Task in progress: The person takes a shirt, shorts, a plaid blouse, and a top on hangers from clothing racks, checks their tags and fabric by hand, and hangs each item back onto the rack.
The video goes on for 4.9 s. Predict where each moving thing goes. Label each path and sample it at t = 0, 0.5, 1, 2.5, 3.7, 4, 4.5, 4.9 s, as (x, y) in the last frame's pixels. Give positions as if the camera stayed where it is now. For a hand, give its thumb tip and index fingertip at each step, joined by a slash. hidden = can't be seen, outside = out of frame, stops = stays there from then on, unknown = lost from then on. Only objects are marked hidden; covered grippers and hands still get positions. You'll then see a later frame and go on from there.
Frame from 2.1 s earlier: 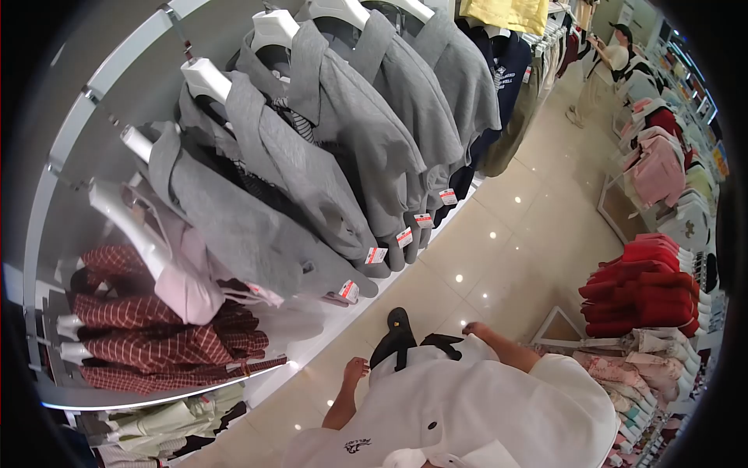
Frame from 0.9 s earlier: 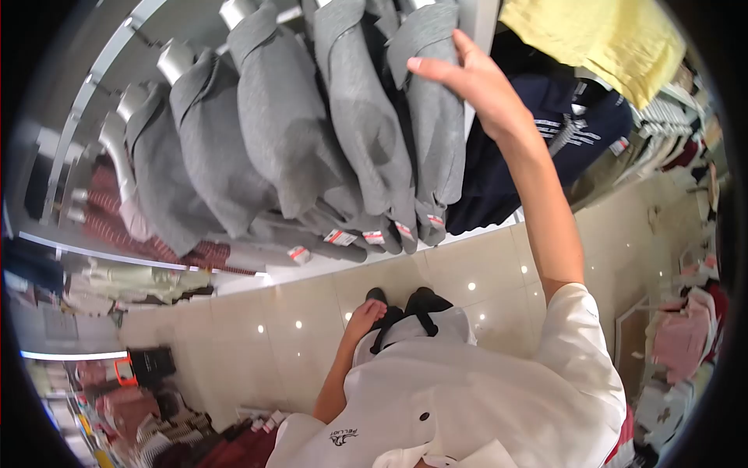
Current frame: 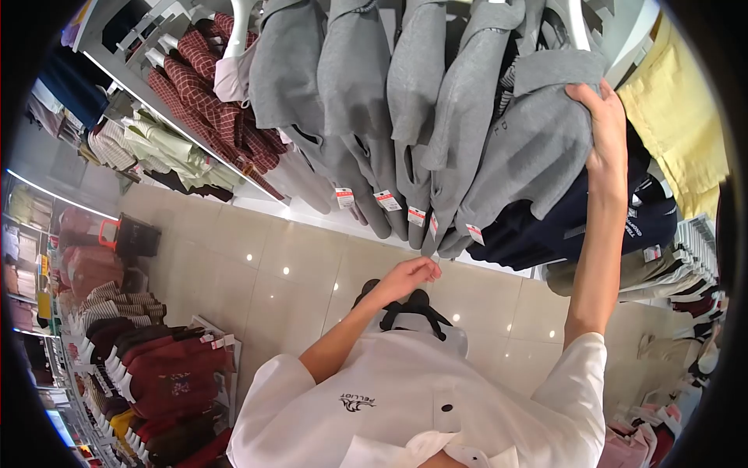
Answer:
gray collared shirt with striped tie on hanger: (535, 150) (552, 150) (543, 240) (362, 258) (332, 179) (345, 178) (348, 189) (344, 186)
left hand: (431, 266)/(436, 275) (407, 261)/(414, 269) (376, 232)/(388, 235) (251, 249)/(248, 239) (126, 168)/(124, 135) (153, 174)/(153, 145) (154, 178)/(142, 154) (142, 185)/(129, 165)
right hand: (570, 83)/(568, 65) (585, 90)/(585, 67) (565, 262)/(593, 211) (381, 352)/(394, 333) (222, 281)/(228, 213) (272, 270)/(305, 217) (342, 235)/(353, 182) (319, 259)/(309, 212)

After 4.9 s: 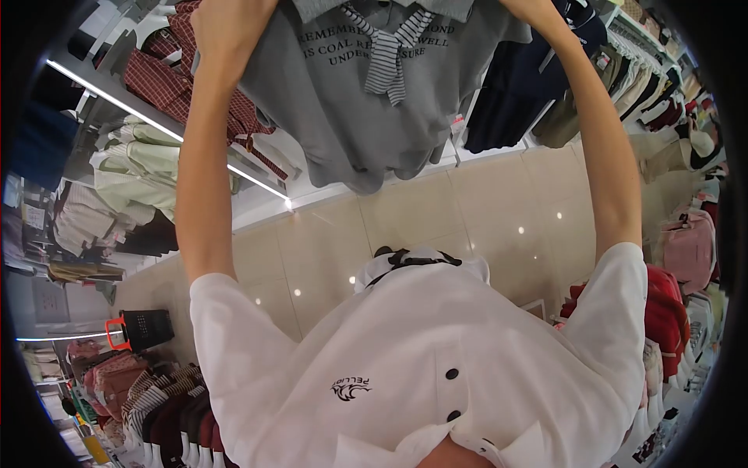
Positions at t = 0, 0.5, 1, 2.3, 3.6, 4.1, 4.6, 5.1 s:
gray collared shirt with striped tie on hanger: (368, 88) (395, 136) (467, 189) (519, 111) (512, 6) (461, 6) (457, 4) (482, 18)
left hand: outside (301, 67)/(288, 46) (424, 120)/(424, 100) (504, 29)/(515, 18) (478, 19)/(462, 13) (492, 56)/(474, 50) (492, 72)/(476, 67) (525, 100)/(522, 103)
right hand: outside (517, 83)/(512, 49) (564, 176)/(566, 156) (571, 114)/(585, 90) outside outside outside outside

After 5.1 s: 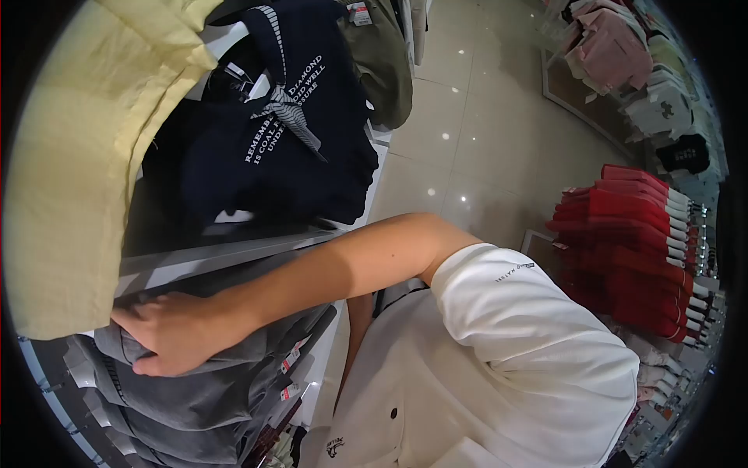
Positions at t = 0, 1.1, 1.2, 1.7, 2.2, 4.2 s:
gray collared shirt with striped tie on hanger: (240, 339) (227, 303) stops
olive green shorts on clip hanger: (380, 58) (366, 42) (363, 41) (369, 23) (424, 24) (362, 338)
left hand: (360, 271)/(361, 263) (410, 198)/(415, 196) (410, 198)/(416, 196) (409, 190)/(414, 188) (423, 190)/(427, 189) outside
right hand: (150, 370)/(135, 323) outside outside outside outside (358, 414)/(150, 394)

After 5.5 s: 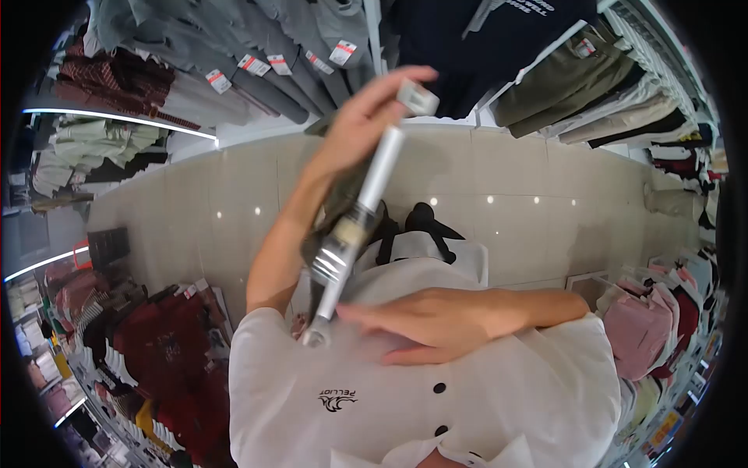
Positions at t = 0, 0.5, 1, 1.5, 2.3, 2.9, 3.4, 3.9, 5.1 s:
olive green shorts on clip hanger: (341, 205) (391, 232) (402, 238) (425, 229) (431, 225) (462, 155) (435, 112) (462, 77) (470, 55)
left hand: (408, 108)/(425, 74) (511, 286)/(533, 280) (512, 307)/(522, 314) (507, 309)/(515, 317) (516, 296)/(525, 299) (448, 84)/(456, 77) outside outside outside
right hand: (393, 361)/(347, 306) (484, 334)/(455, 319) (489, 322)/(456, 304) (487, 297)/(462, 284) (504, 296)/(479, 280) (476, 256)/(482, 193) (513, 206)/(531, 150) (586, 75)/(608, 44) unknown

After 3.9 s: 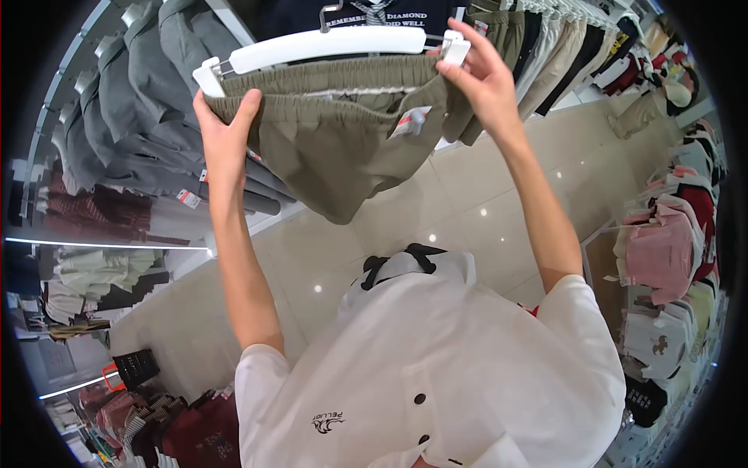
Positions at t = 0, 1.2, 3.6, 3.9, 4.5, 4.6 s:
olive green shorts on clip hanger: (339, 135) (332, 117) hidden (311, 108) (283, 119) (277, 121)
left hand: (252, 88)/(222, 78) (144, 95)/(160, 87) unknown
right hand: (441, 65)/(449, 22) outside unknown

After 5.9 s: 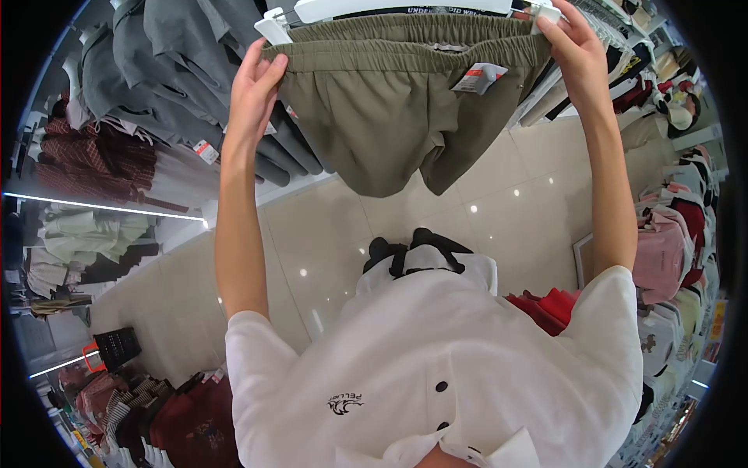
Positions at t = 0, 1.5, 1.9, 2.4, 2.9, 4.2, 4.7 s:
olive green shorts on clip hanger: (403, 105) (464, 220) (452, 205) (433, 210) (405, 238) (448, 204) (539, 110)
left hand: (282, 56)/(278, 34) (539, 227)/(548, 226) (512, 235)/(506, 228) (438, 253)/(453, 240) (421, 277)/(437, 267) (455, 265)/(469, 251) (516, 93)/(516, 104)
right hand: (543, 18)/outside (551, 181)/(524, 159) (531, 227)/(507, 217) (534, 221)/(522, 225) (520, 247)/(509, 252) (530, 215)/(512, 211) (560, 74)/(557, 52)

